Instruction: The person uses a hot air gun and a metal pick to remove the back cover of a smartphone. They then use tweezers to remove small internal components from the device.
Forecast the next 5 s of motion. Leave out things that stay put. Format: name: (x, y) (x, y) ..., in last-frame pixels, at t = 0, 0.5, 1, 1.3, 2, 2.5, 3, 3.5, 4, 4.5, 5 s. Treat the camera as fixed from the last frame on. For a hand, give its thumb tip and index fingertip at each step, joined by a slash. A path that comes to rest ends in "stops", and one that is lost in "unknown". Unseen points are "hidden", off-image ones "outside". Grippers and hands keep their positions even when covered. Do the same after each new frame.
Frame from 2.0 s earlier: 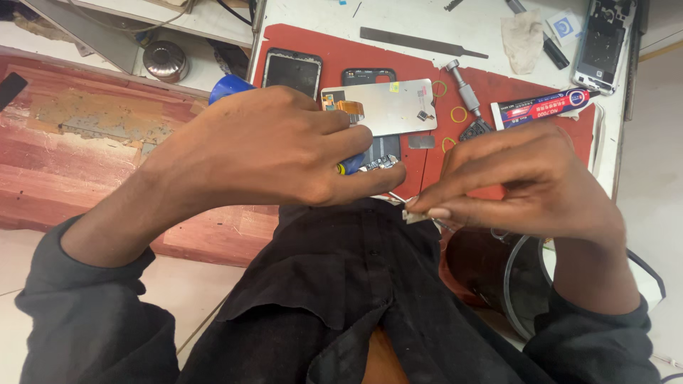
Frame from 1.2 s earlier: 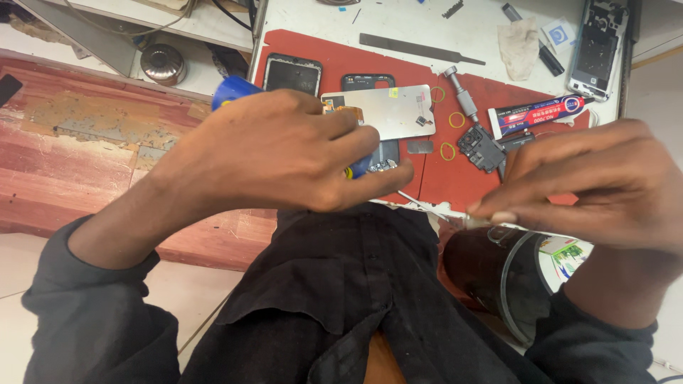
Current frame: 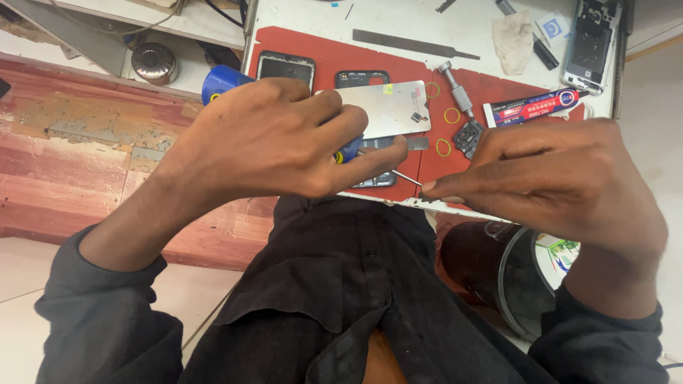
blue electric glue remover tool: (280, 115) (270, 120) (278, 119) (243, 99) (284, 119) (285, 121) (327, 177) (352, 239) (345, 263) (341, 273) (349, 271)
small thin metal blade: (428, 196) (484, 184) (432, 199) (506, 209) (466, 200) (436, 194) (594, 167) (575, 179) stops
left hand: (338, 129)/(399, 135) (336, 129)/(399, 135) (342, 133)/(399, 137) (310, 111)/(366, 105) (337, 131)/(397, 135) (339, 137)/(400, 140) (364, 195)/(379, 151) (416, 183)/(435, 205) (427, 223)/(399, 254) (427, 244)/(394, 274) (434, 247)/(402, 276)
right hand: (459, 200)/(443, 184) (512, 184)/(503, 162) (466, 201)/(447, 184) (532, 212)/(508, 199) (496, 201)/(472, 188) (466, 188)/(448, 176) (611, 164)/(609, 159) (598, 166)/(599, 160) (451, 223)/(456, 201) (469, 237)/(473, 227) (493, 220)/(503, 215)

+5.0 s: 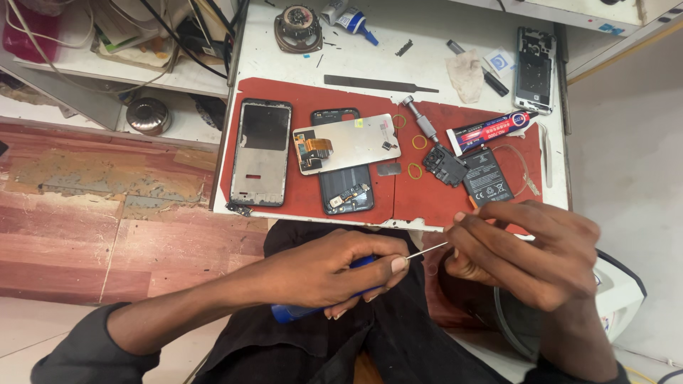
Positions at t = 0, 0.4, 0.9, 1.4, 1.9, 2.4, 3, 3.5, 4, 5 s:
blue electric glue remover tool: (329, 290) (333, 289) (326, 280) (324, 291) (297, 286) (348, 262) (406, 218) (378, 225) (359, 230) (384, 263)
black and silver phone frame: (261, 153) (261, 153) (261, 153) (261, 153) (261, 153) (261, 153) (261, 153) (261, 153) (261, 151) (231, 115)
left hand: (403, 260)/(378, 290) (409, 252)/(386, 285) (388, 227)/(375, 265) (395, 240)/(376, 276) (363, 236)/(345, 269) (389, 204)/(401, 231) (427, 201)/(435, 142) (280, 142)/(264, 127) (273, 147)/(232, 139) (225, 111)/(243, 63)
right hand: (452, 229)/(460, 224) (446, 221)/(466, 208) (522, 168)/(524, 160) (447, 201)/(455, 195) (472, 210)/(483, 197) (484, 222)/(492, 191) (478, 231)/(488, 167) (370, 231)/(367, 181) (347, 237)/(346, 190) (393, 257)/(356, 211)

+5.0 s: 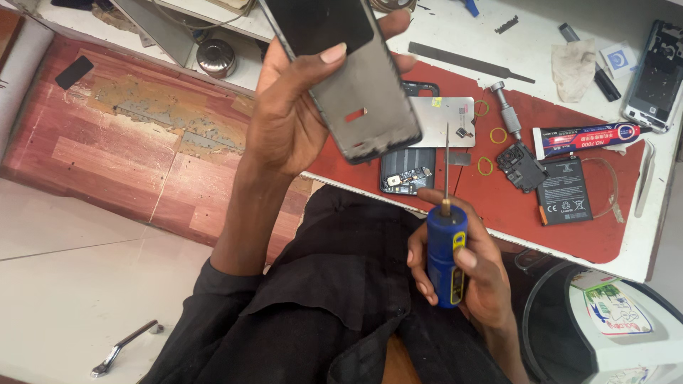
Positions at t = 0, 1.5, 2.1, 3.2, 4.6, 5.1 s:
blue electric glue remover tool: (447, 253) (435, 269) (447, 262) (433, 262) (467, 246) (460, 259)
black and silver phone frame: (341, 59) (305, 105) (310, 127) (340, 210) (330, 116) (346, 100)
left hand: (333, 54)/(361, 5) (342, 109)/(346, 60) (352, 129)/(236, 71) (398, 184)/(281, 249) (336, 92)/(333, 45) (323, 38)/(367, 17)
right hand: (463, 249)/(425, 192) (432, 257)/(405, 221) (453, 242)/(420, 209) (436, 243)/(406, 207) (460, 230)/(449, 190) (444, 259)/(434, 219)

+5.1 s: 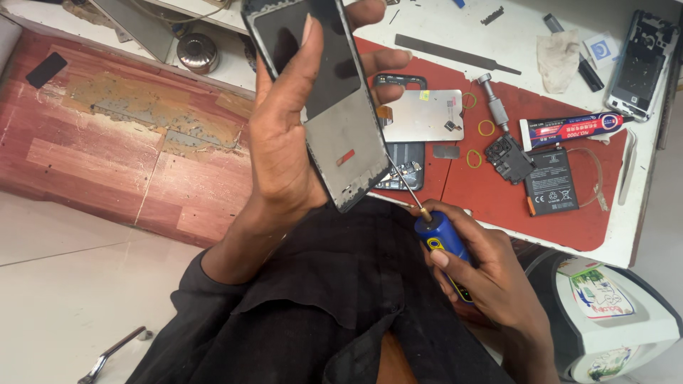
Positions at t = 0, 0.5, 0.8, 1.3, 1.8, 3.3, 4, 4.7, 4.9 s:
blue electric glue remover tool: (448, 254) (444, 245) (461, 241) (438, 253) (441, 249) (440, 232) (446, 225) (450, 222) (451, 220)
black and silver phone frame: (323, 98) (335, 109) (337, 111) (343, 108) (357, 116) (373, 130) (381, 138) (387, 147) (389, 150)
left hand: (295, 35)/(341, 11) (317, 44)/(365, 29) (322, 38)/(373, 38) (336, 40)/(371, 33) (354, 53)/(381, 30) (378, 70)/(403, 29) (389, 78)/(414, 36) (399, 92)/(422, 49) (402, 98)/(425, 55)
right hand: (433, 255)/(422, 214) (432, 243)/(423, 200) (451, 237)/(439, 193) (425, 248)/(411, 210) (429, 241)/(419, 202) (430, 220)/(421, 182) (434, 213)/(426, 175) (438, 210)/(434, 170) (440, 208)/(438, 167)

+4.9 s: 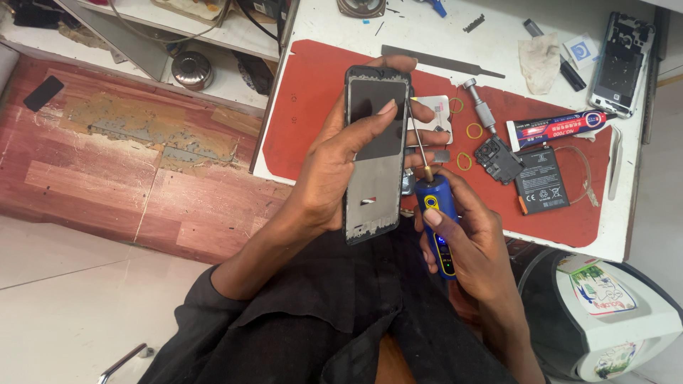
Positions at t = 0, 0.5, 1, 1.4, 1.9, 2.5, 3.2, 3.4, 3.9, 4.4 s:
blue electric glue remover tool: (441, 222) (442, 219) (452, 214) (468, 213) (478, 226) (470, 230) (465, 227) (468, 225) (469, 227) (480, 220)
black and silver phone frame: (376, 156) (379, 161) (378, 164) (371, 165) (352, 169) (349, 170) (344, 168) (343, 169) (344, 174) (340, 179)
left hand: (385, 105)/(406, 64) (393, 112)/(411, 72) (393, 121)/(407, 75) (383, 119)/(410, 81) (366, 118)/(407, 93) (366, 119)/(406, 96) (357, 112)/(399, 92) (357, 111)/(400, 92) (364, 116)/(405, 103) (363, 118)/(405, 117)
right hand: (429, 210)/(426, 171) (432, 209)/(429, 168) (441, 205)/(438, 163) (452, 208)/(452, 166) (464, 222)/(454, 176) (461, 224)/(441, 187) (457, 224)/(441, 183) (458, 222)/(442, 182) (456, 223)/(445, 182) (462, 225)/(456, 180)

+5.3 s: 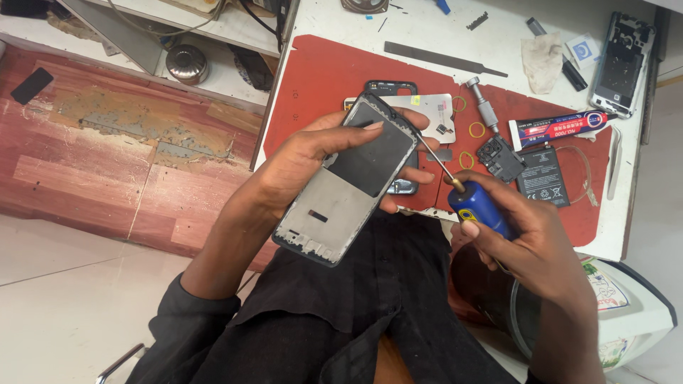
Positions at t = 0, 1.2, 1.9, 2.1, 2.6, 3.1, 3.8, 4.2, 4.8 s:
blue electric glue remover tool: (481, 217) (480, 214) (481, 211) (480, 211) (483, 211) (486, 212) (487, 184) (445, 192) (416, 270)
black and silver phone frame: (346, 180) (352, 202) (359, 210) (361, 210) (365, 213) (362, 209) (379, 215) (355, 116) (348, 65)
left hand: (374, 121)/(410, 116) (398, 157)/(429, 152) (404, 164)/(438, 158) (406, 166)/(438, 157) (409, 167)/(440, 159) (403, 162)/(436, 149) (382, 129)/(446, 120) (441, 182)/(415, 73) (376, 100)/(414, 82)
right hand: (465, 229)/(460, 183) (465, 230)/(460, 176) (466, 230)/(459, 175) (465, 230)/(462, 175) (465, 228)/(464, 176) (468, 228)/(467, 177) (461, 188)/(477, 129) (426, 170)/(457, 139) (402, 266)/(379, 216)

